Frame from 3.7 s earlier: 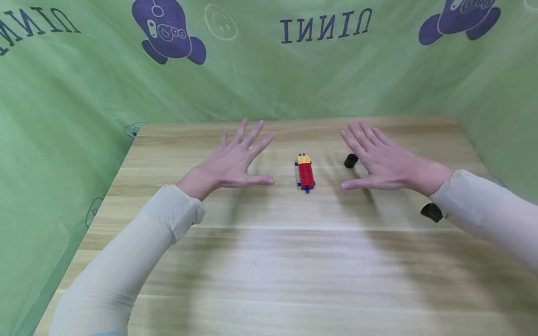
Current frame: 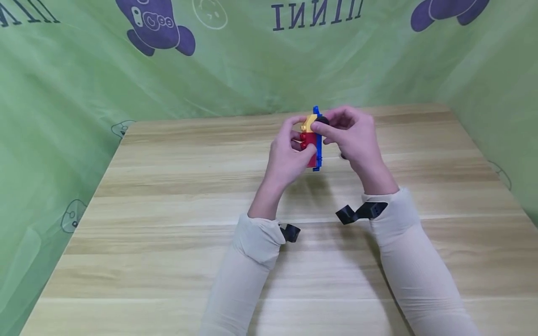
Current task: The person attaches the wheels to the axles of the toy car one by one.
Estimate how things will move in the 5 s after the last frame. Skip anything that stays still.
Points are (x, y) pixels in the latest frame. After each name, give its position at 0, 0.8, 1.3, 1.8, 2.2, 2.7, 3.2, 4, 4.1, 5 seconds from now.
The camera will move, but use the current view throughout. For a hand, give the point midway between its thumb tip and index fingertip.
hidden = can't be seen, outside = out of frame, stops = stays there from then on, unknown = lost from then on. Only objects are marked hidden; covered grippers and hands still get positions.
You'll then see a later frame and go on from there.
red, yellow and blue toy car: (312, 140) (312, 139) (312, 140) (312, 143) (314, 146) (310, 144) (309, 143) (311, 144) (310, 144) (301, 134)
black toy wheel: (322, 123) (323, 123) (321, 124) (321, 127) (322, 130) (319, 128) (317, 128) (319, 129) (319, 129) (303, 115)
black toy wheel: (348, 150) (348, 150) (348, 150) (348, 150) (348, 150) (348, 150) (348, 150) (348, 150) (348, 150) (323, 143)
left hand: (311, 131) (312, 131) (311, 133) (311, 134) (312, 137) (310, 135) (307, 135) (309, 137) (309, 137) (297, 127)
right hand: (318, 122) (317, 119) (315, 123) (316, 124) (316, 126) (314, 126) (337, 117) (348, 151) (348, 151) (321, 143)

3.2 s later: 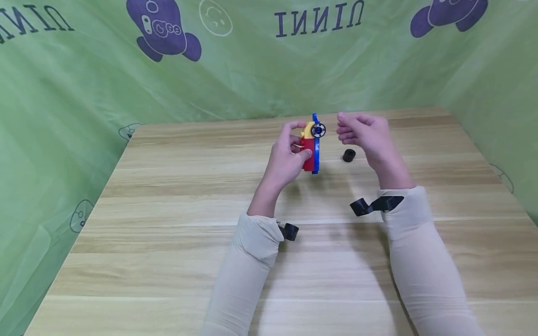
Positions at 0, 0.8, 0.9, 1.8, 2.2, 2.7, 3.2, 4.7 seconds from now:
red, yellow and blue toy car: (311, 145) (313, 146) (312, 146) (303, 136) stops
black toy wheel: (319, 130) (320, 132) (320, 131) (305, 118) (304, 117) (303, 116) (305, 117) (307, 117)
black toy wheel: (350, 153) (349, 152) (349, 152) (324, 145) (316, 148) (313, 150) stops
left hand: (309, 137) (310, 139) (310, 139) (299, 129) stops
right hand: (338, 119) (350, 154) (350, 154) (322, 145) (314, 151) (312, 149) (311, 145) (335, 121)

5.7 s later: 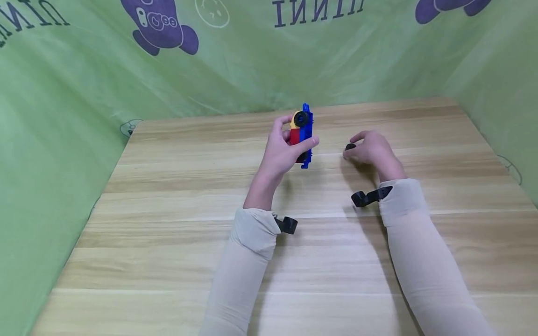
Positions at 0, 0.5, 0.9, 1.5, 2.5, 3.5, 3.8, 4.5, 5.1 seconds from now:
red, yellow and blue toy car: (302, 136) (300, 139) (301, 137) (305, 140) (311, 139) (313, 139) stops
black toy wheel: (351, 147) (349, 146) (349, 141) (344, 134) (325, 123) (312, 123) stops
left hand: (308, 127) (304, 131) (299, 128) (307, 129) (309, 132) (311, 133) (312, 134) stops
right hand: (349, 148) (350, 147) (349, 141) (342, 133) (325, 123) (315, 118) stops

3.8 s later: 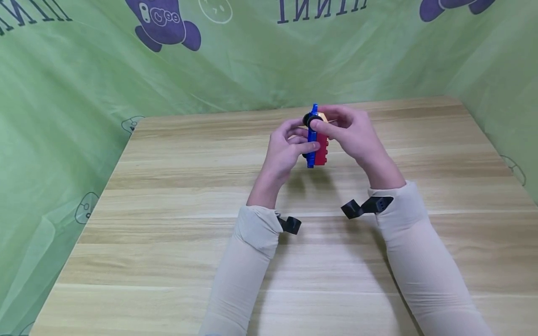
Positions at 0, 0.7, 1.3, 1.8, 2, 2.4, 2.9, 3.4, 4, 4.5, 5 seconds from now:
red, yellow and blue toy car: (316, 138) (318, 141) (318, 138) (314, 138) (313, 137) (314, 138) (316, 136) (312, 133) (308, 128) (306, 125) (302, 122)
black toy wheel: (306, 119) (306, 123) (305, 122) (304, 121) (303, 121) (303, 120) (304, 119) (298, 116) (292, 113) (288, 111) (284, 112)
black toy wheel: (305, 155) (306, 158) (307, 155) (302, 154) (302, 153) (301, 153) (305, 153) (302, 150) (301, 146) (300, 144) (300, 141)
black toy wheel: (314, 122) (314, 125) (314, 121) (310, 124) (308, 123) (312, 124) (312, 122) (306, 119) (301, 115) (297, 111) (292, 111)
black toy wheel: (351, 150) (351, 150) (351, 150) (351, 150) (351, 150) (350, 149) (348, 149) (331, 147) (330, 148) (321, 147) (311, 143)
left hand: (315, 132) (316, 136) (317, 133) (311, 131) (310, 132) (310, 130) (312, 130) (308, 126) (305, 121) (301, 117) (299, 116)
right hand: (315, 115) (313, 119) (315, 116) (342, 115) (351, 134) (353, 147) (349, 151) (332, 148) (331, 152) (321, 151) (311, 145)

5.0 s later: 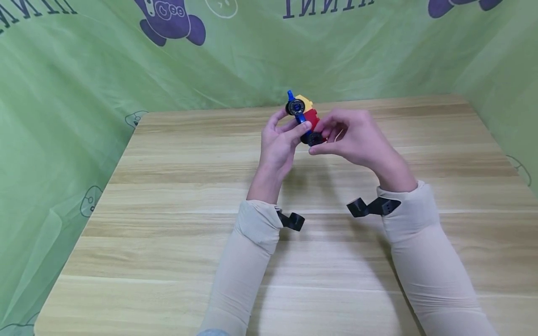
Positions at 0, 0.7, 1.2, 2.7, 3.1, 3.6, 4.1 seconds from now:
red, yellow and blue toy car: (307, 119) (306, 121) (309, 121) (311, 123) (316, 125) (321, 124) (330, 138)
black toy wheel: (288, 108) hidden hidden hidden hidden (307, 111) (323, 119)
black toy wheel: (297, 107) (294, 108) (296, 108) (303, 110) (308, 109) (313, 105) (319, 125)
black toy wheel: (316, 140) (309, 139) (308, 143) (311, 143) (312, 145) (318, 141) (324, 149)
left hand: (304, 113) (302, 113) (303, 113) (309, 115) (312, 114) (305, 115) (292, 114)
right hand: (315, 142) (310, 145) (312, 134) (311, 133) (321, 128) (326, 128) (334, 142)

